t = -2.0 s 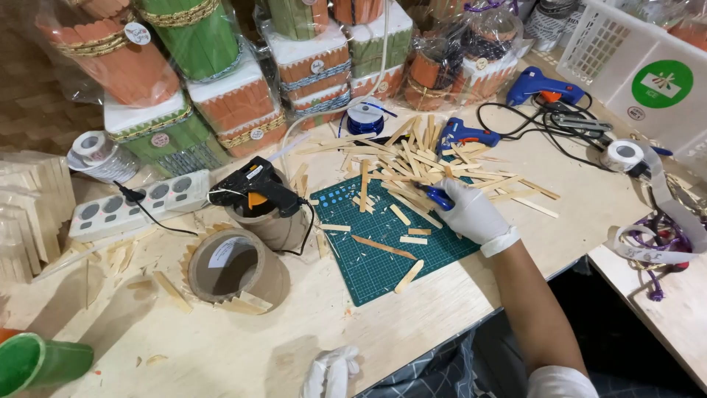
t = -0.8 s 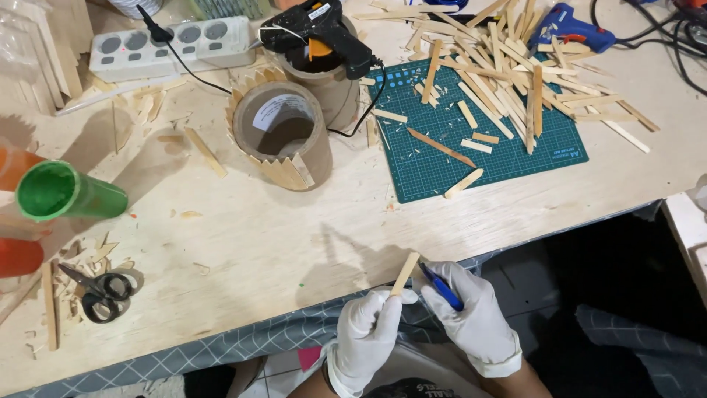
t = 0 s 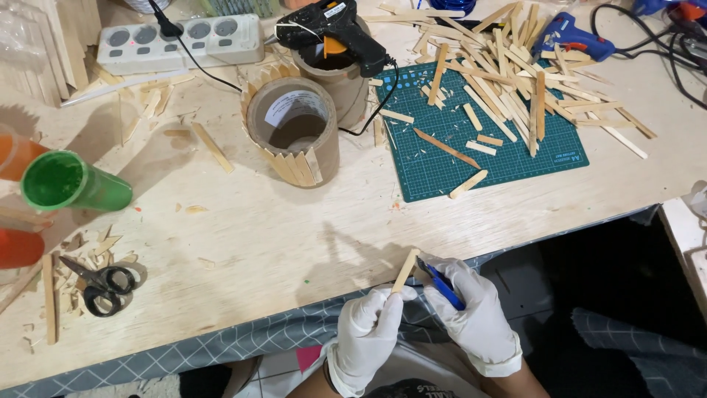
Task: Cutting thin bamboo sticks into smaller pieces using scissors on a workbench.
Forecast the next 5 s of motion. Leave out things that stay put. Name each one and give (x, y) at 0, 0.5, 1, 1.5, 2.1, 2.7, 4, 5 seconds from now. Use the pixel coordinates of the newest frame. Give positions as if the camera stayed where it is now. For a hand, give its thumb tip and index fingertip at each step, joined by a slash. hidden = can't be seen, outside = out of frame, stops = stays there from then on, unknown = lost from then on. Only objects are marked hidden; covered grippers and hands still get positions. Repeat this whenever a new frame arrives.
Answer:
blue-handled cutting pliers: (442, 284) (443, 284) (428, 271) (436, 278) (439, 281) (443, 273) (561, 91) (561, 91)
black scissors with orange accent: (101, 284) (101, 284) (101, 284) (101, 284) (101, 284) (101, 284) hidden (272, 269)
pale bamboo stick: (404, 273) (407, 277) (406, 274) (413, 283) (419, 293) (401, 274) hidden (280, 267)
left hand: (397, 296)/(410, 293) (400, 300)/(405, 304) (399, 298)/(411, 295) (408, 307)/(415, 301) (413, 314)/(405, 312) (392, 297)/(408, 299) unknown
right hand: (428, 288)/(428, 262) (428, 289)/(428, 270) (439, 273)/(417, 254) (447, 292)/(431, 278) (463, 264)/(437, 294) (431, 299)/(448, 288) (498, 143)/(515, 87) (434, 284)/(435, 274)

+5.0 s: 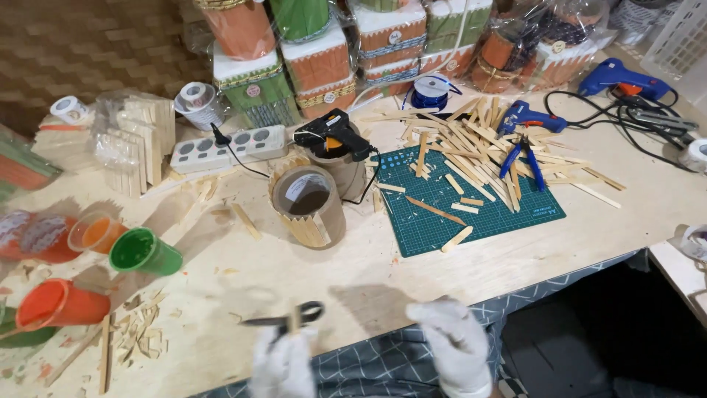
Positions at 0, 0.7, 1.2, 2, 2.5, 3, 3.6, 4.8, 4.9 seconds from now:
black scissors with orange accent: (287, 321) (434, 329) (429, 343) (434, 347) (431, 344) (468, 293) (512, 216) (444, 329) (444, 330)
pale bamboo stick: (294, 318) (399, 321) (410, 332) (413, 337) (417, 338) (389, 290) (375, 274) (375, 282) (375, 282)
left hand: (324, 338)/(329, 332) (391, 346)/(410, 356) (402, 348)/(413, 350) (405, 354)/(415, 357) (410, 357)/(400, 379) (389, 312)/(395, 300) (376, 295)/(367, 272) (408, 322)/(416, 323) (406, 328)/(418, 335)
right hand: (420, 324)/(417, 313) (425, 349)/(424, 306) (423, 368)/(418, 334) (423, 366)/(432, 347) (419, 363)/(432, 347) (482, 305)/(451, 277) (497, 218)/(514, 192) (421, 342)/(429, 308) (421, 351)/(427, 315)

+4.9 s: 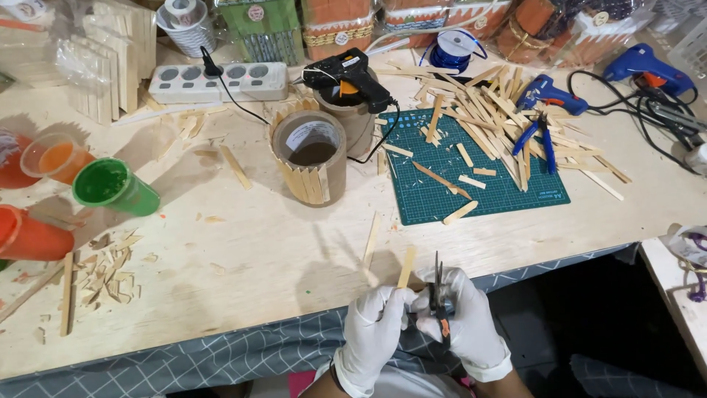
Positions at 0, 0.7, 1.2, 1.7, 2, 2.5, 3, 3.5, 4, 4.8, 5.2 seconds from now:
black scissors with orange accent: (439, 298) (429, 305) (429, 306) (429, 300) (447, 303) (454, 324) (492, 280) (545, 174) (488, 118) (448, 290) (439, 299)
pale yellow bamboo stick: (405, 271) (413, 284) (415, 290) (416, 284) (428, 283) (432, 295) (410, 280) (359, 247) (367, 255) stops
brown bamboo stick: hidden hidden hidden hidden hidden hidden hidden hidden hidden (425, 285) (403, 271)
left hand: (402, 293)/(412, 300) (407, 306)/(401, 323) (407, 314)/(396, 333) (404, 306)/(399, 320) (413, 305)/(418, 323) (415, 317)/(422, 342) (392, 308)/(404, 315) (352, 269)/(357, 265) (369, 273)/(342, 274) (423, 287)/(428, 283) (397, 294)/(408, 298)
right hand: (413, 316)/(424, 282) (411, 326)/(419, 296) (408, 327)/(413, 295) (410, 315)/(423, 304) (441, 319)/(431, 303) (459, 352)/(418, 294) (473, 286)/(466, 252) (520, 172)/(545, 153) (498, 127)/(490, 103) (423, 307)/(427, 301) (415, 313)/(419, 282)

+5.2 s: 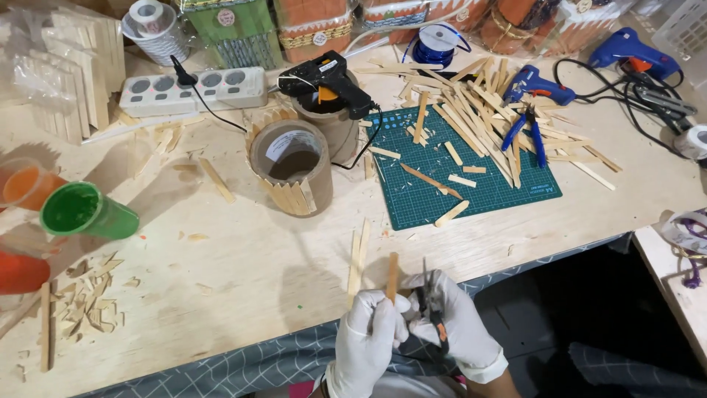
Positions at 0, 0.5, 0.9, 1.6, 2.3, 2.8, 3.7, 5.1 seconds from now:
black scissors with orange accent: (431, 306) (427, 312) (424, 313) (423, 316) (425, 314) (427, 314) (443, 317) (489, 299)
brown bamboo stick: (392, 280) (411, 291) (409, 293) (410, 301) (410, 304) (414, 305) (424, 312) (409, 324)
left hand: (387, 304)/(399, 306) (403, 316)/(399, 316) (401, 321)/(399, 320) (399, 329)/(396, 320) (412, 337)/(399, 323) (403, 343)/(401, 326) (408, 338)/(406, 333) (391, 342)/(397, 357)
right hand: (407, 323)/(410, 289) (409, 326)/(428, 315) (403, 328)/(426, 317) (399, 339)/(408, 306) (399, 340)/(406, 306) (401, 340)/(407, 305) (431, 338)/(414, 309) (470, 329)/(449, 272)

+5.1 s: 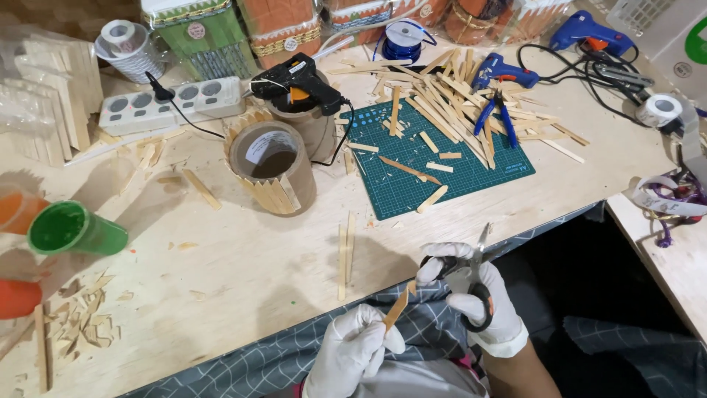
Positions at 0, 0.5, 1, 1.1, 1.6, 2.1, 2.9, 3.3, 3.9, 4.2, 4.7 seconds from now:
black scissors with orange accent: (466, 274) (446, 277) (481, 237) (470, 254) (425, 315) (422, 310) (453, 280) (459, 277) (500, 227) (482, 148) (448, 128)
brown bamboo stick: (397, 308) (398, 310) (379, 306) (382, 305) (393, 306) (397, 310) (389, 315) (394, 303) (333, 250) (336, 254) (329, 263)
left hand: (381, 328)/(388, 341) (382, 329)/(385, 345) (362, 326)/(363, 343) (366, 321)/(370, 335) (378, 320)/(385, 333) (378, 325)/(388, 343) (377, 327)/(384, 356) (377, 321)/(390, 333) (331, 265)/(321, 266) (332, 262)/(329, 267) (307, 277)/(312, 265)
right hand: (450, 303)/(429, 253) (414, 298)/(404, 247) (447, 247)/(459, 209) (437, 271)/(439, 221) (429, 345)/(403, 304) (416, 343)/(400, 311) (433, 309)/(416, 255) (433, 306)/(422, 257) (486, 226)/(484, 198) (470, 150)/(476, 127) (450, 135)/(447, 108)

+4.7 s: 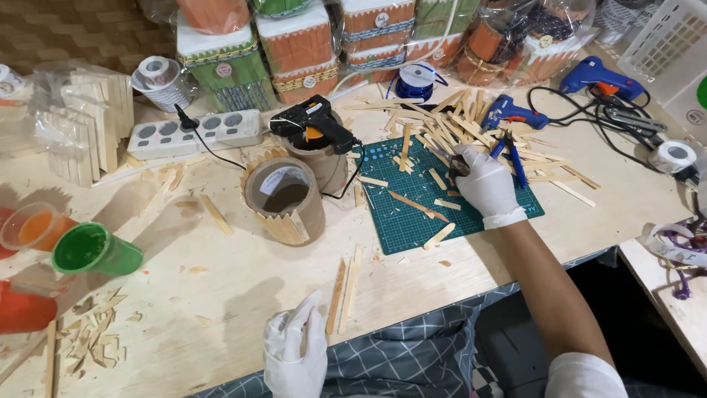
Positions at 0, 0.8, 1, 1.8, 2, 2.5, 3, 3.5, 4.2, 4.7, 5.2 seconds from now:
black scissors with orange accent: (458, 167) (465, 157) (477, 232) (428, 318) (428, 315) (418, 349) (415, 350) (413, 350) (418, 356) (428, 343) (454, 315)
light bamboo stick: hidden hidden (433, 232) (386, 291) (378, 291) (392, 319) (395, 327) (395, 330) (401, 344) (417, 351) (332, 281)
golden tan bamboo stick: hidden hidden (422, 212) (388, 291) (394, 291) (386, 273) stops
left hand: (312, 313)/(318, 302) (327, 334)/(330, 324) (386, 328)/(389, 307) (393, 318)/(396, 312) (386, 317)/(387, 315) (385, 344)/(390, 346) (389, 352)/(384, 353) (391, 356)/(384, 357) (392, 368)/(394, 369) (403, 373)/(406, 377) (337, 294)/(322, 291)
right hand: (461, 174)/(458, 148) (462, 166)/(458, 151) (439, 241)/(447, 218) (402, 326)/(412, 294) (403, 319)/(410, 291) (402, 368)/(407, 331) (392, 366)/(404, 342) (394, 370)/(405, 341) (400, 380)/(400, 342) (410, 364)/(413, 335) (428, 329)/(449, 313)

